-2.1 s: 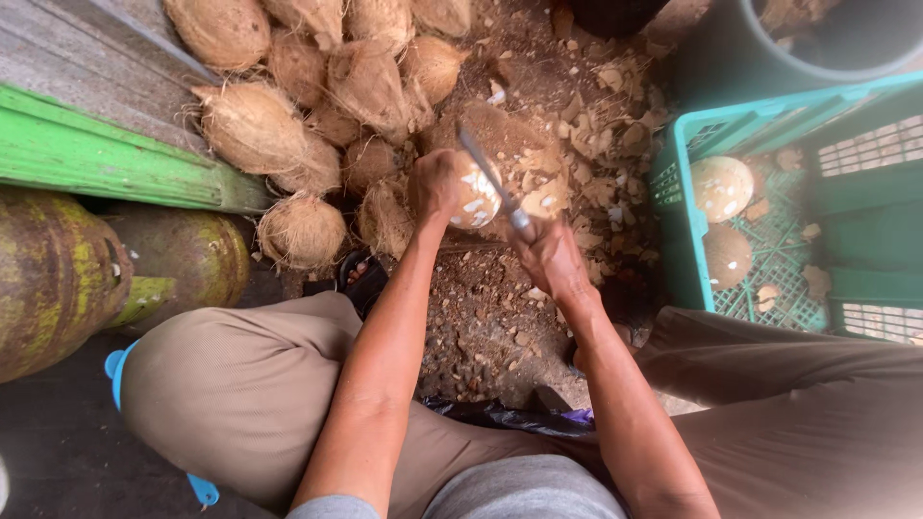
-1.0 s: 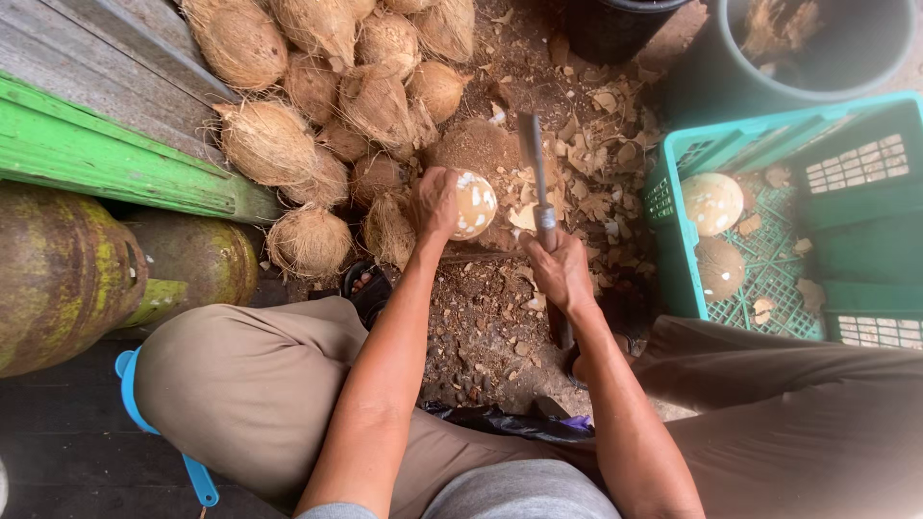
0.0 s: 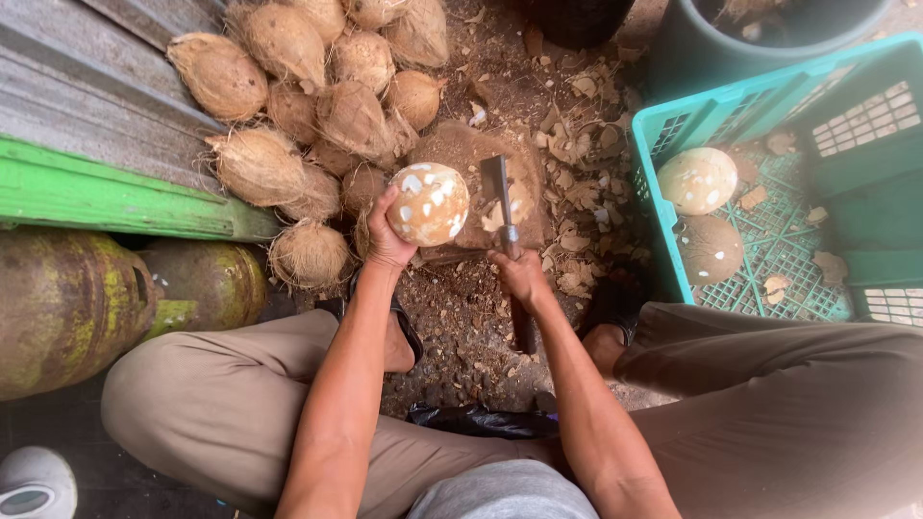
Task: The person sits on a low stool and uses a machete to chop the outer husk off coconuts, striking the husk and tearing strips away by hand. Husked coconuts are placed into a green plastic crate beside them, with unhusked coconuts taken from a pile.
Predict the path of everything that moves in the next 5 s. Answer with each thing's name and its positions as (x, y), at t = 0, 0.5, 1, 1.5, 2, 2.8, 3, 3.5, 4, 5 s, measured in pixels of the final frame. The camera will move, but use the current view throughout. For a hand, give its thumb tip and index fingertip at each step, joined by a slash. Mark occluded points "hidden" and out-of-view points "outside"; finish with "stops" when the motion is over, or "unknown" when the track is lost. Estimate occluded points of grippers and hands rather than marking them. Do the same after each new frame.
machete with wooden handle: (511, 231) (484, 220) (476, 239) (488, 233) (517, 215) (581, 203) (601, 183) (598, 210) (602, 234) (525, 212)
peeled white-spotted coconut: (428, 203) (624, 171) (706, 198) (801, 182) stops
round fibrous brown coconut: (310, 255) (310, 255) (310, 255) (310, 255) (310, 255) (310, 255) (310, 255) (335, 267) (343, 277) (456, 182)
left hand: (394, 192)/(419, 174) (628, 161)/(608, 127) (755, 223)/(703, 153) (507, 403)/(508, 402) outside outside (355, 486)/(360, 488) (356, 292)/(333, 228) (369, 277)/(319, 231) (490, 195)/(414, 156)
right hand: (493, 252)/(499, 266) (465, 248)/(473, 260) (457, 259)/(462, 275) (467, 258)/(478, 272) (503, 241)/(505, 254) (571, 233)/(577, 245) (575, 217)/(582, 231) (579, 238)/(590, 258) (601, 271)/(612, 279) (514, 239)/(526, 239)

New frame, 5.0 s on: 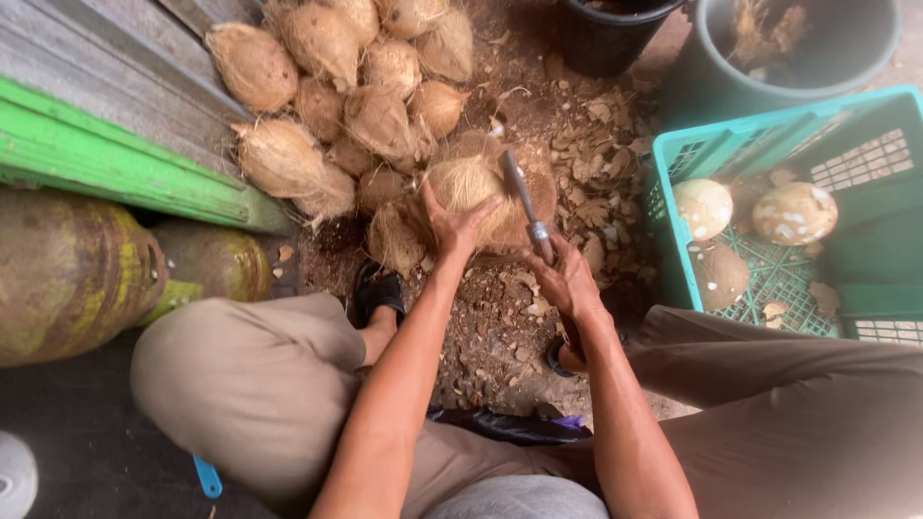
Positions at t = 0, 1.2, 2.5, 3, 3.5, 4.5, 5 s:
machete with wooden handle: (535, 226) (513, 240) (526, 198) (604, 154) (596, 164) (510, 226) (492, 230)
left hand: (500, 208)/(429, 164) (457, 171)/(413, 155) (464, 188)/(423, 169) (461, 180)/(442, 153) (454, 163)/(431, 168) (463, 160)/(444, 157) (450, 165)/(435, 168)
right hand: (524, 251)/(533, 252) (516, 269)/(524, 287) (531, 231)/(541, 230) (589, 201)/(584, 221) (573, 203)/(571, 224) (525, 261)/(534, 277) (521, 250)/(527, 263)

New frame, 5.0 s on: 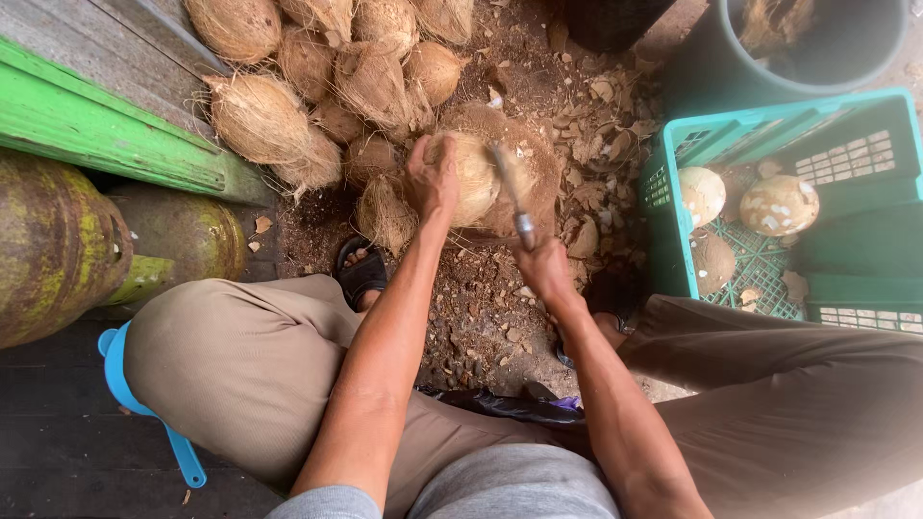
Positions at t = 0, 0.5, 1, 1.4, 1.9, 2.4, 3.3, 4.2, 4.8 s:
machete with wooden handle: (521, 218) (515, 225) (539, 175) (526, 207) (526, 207) (526, 207) (522, 193) (529, 218) (603, 172)
round fibrous brown coconut: (461, 179) (453, 180) (446, 178) (442, 178) (451, 165) (460, 158) (453, 179) (466, 181) (449, 181)
torn tuft of coconut husk: hidden (509, 169) (509, 169) (494, 158) (517, 181) (491, 243) (768, 27) stops
left hand: (446, 136)/(427, 137) (423, 142)/(427, 150) (412, 134)/(419, 164) (425, 150)/(399, 136) (472, 167)/(423, 128) (467, 127)/(449, 115) (447, 148)/(433, 171) (456, 139)/(421, 146) (421, 133)/(428, 169)
right hand: (517, 230)/(523, 244) (500, 254)/(503, 256) (545, 210)/(554, 214) (477, 170)/(523, 141) (506, 184)/(495, 185) (488, 256)/(481, 261) (523, 239)/(541, 202) (522, 253)/(528, 258) (552, 228)/(559, 226)

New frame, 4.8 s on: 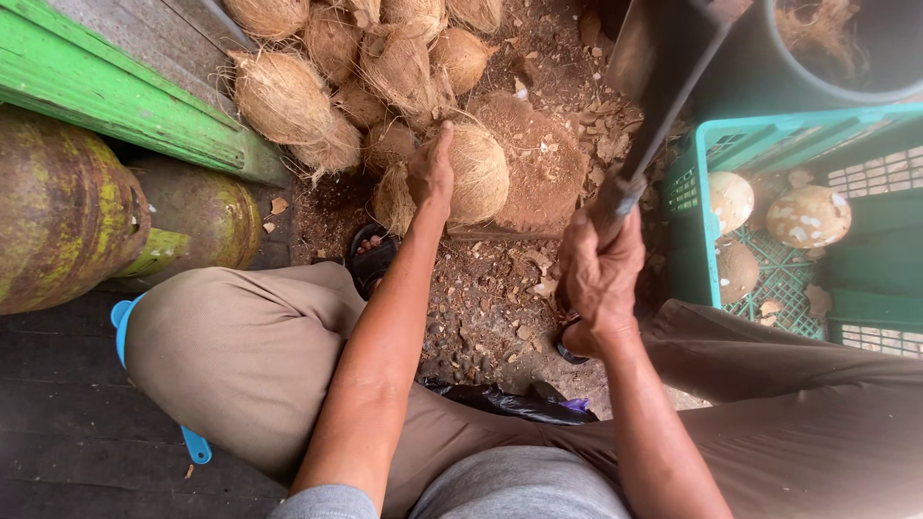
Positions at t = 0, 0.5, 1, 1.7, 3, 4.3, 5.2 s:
machete with wooden handle: (635, 170) (613, 187) (524, 213) (553, 197) (568, 196) (612, 154) (624, 175)
left hand: (443, 122)/(447, 159) (442, 125)/(453, 158) (447, 126)/(454, 148) (453, 129)/(453, 147) (449, 125)/(453, 147) (460, 115)/(468, 145) (459, 118)/(469, 142)
right hand: (574, 225)/(581, 224) (565, 225)/(556, 234) (525, 235)/(528, 250) (531, 236)/(535, 248) (534, 229)/(533, 240) (572, 201)/(576, 217) (561, 212)/(565, 248)

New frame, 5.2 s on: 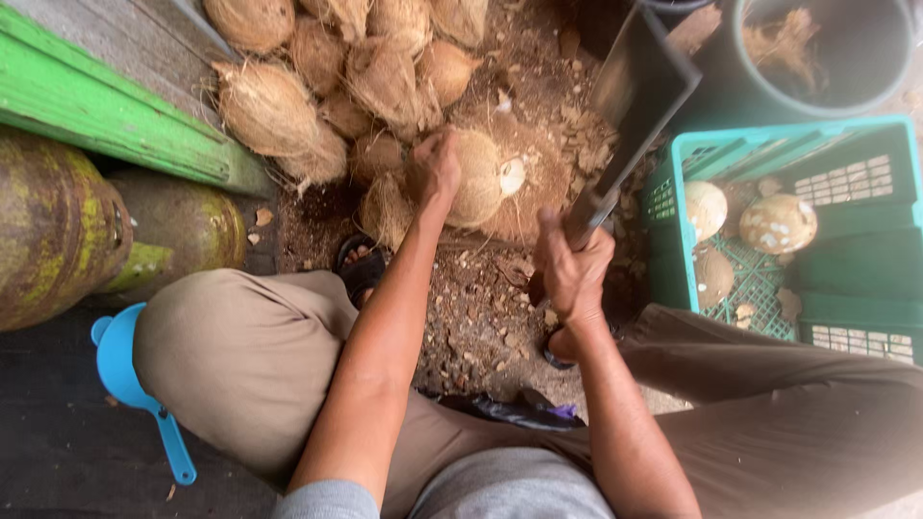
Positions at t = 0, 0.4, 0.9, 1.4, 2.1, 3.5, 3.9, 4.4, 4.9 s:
machete with wooden handle: (606, 187) (560, 197) (556, 199) (528, 205) (517, 214) (519, 207) (510, 212) (516, 214) (517, 222)
round fibrous brown coconut: (464, 177) (465, 179) (467, 187) (467, 187) (468, 185) (459, 186) (455, 186) (462, 188) (452, 191)
left hand: (444, 129)/(454, 152) (447, 132)/(454, 149) (450, 142)/(456, 159) (445, 138)/(454, 163) (448, 140)/(456, 167) (445, 145)/(446, 151) (443, 143)/(450, 154) (447, 137)/(452, 149) (454, 170)/(433, 154)
right hand: (545, 222)/(550, 256) (524, 229)/(533, 254) (530, 225)/(534, 239) (510, 235)/(519, 258) (507, 240)/(514, 259) (499, 242)/(508, 262) (495, 247)/(499, 264) (503, 238)/(510, 263) (504, 258)/(516, 267)

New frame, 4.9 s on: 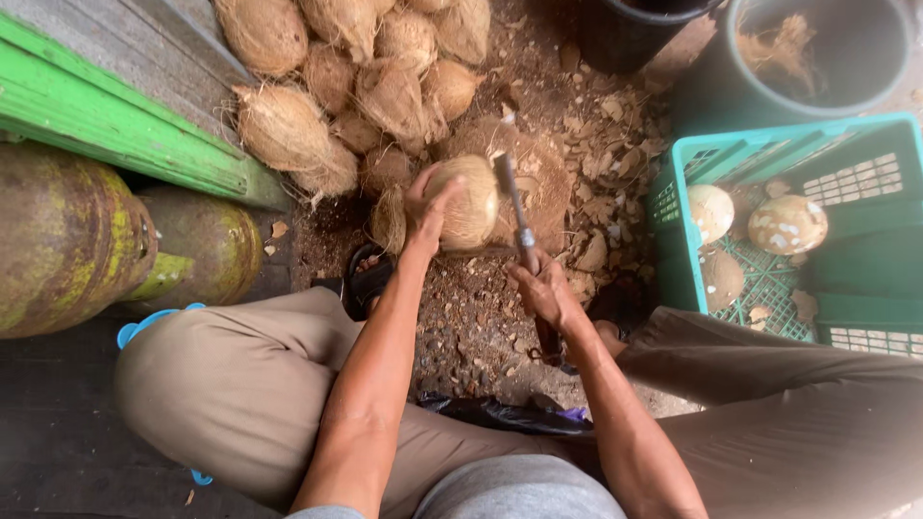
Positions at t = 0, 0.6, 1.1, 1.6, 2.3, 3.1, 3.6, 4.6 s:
machete with wooden handle: (524, 231) (616, 174) (585, 204) (515, 222) (591, 192) (543, 211) (522, 235) (608, 194)
round fibrous brown coconut: (459, 202) (467, 191) (469, 192) (470, 192) (467, 196) (471, 198) (462, 202) (480, 189)
left hand: (461, 182)/(441, 167) (447, 147)/(459, 166) (452, 147)/(463, 168) (451, 148)/(460, 164) (457, 147)/(462, 162) (463, 153)/(464, 168) (459, 169)/(444, 167) (462, 147)/(470, 170)
right hand: (511, 266)/(523, 275) (569, 213)/(570, 236) (552, 223)/(547, 257) (505, 240)/(514, 257) (548, 224)/(555, 254) (521, 231)/(530, 253) (509, 267)/(518, 282) (553, 226)/(559, 256)

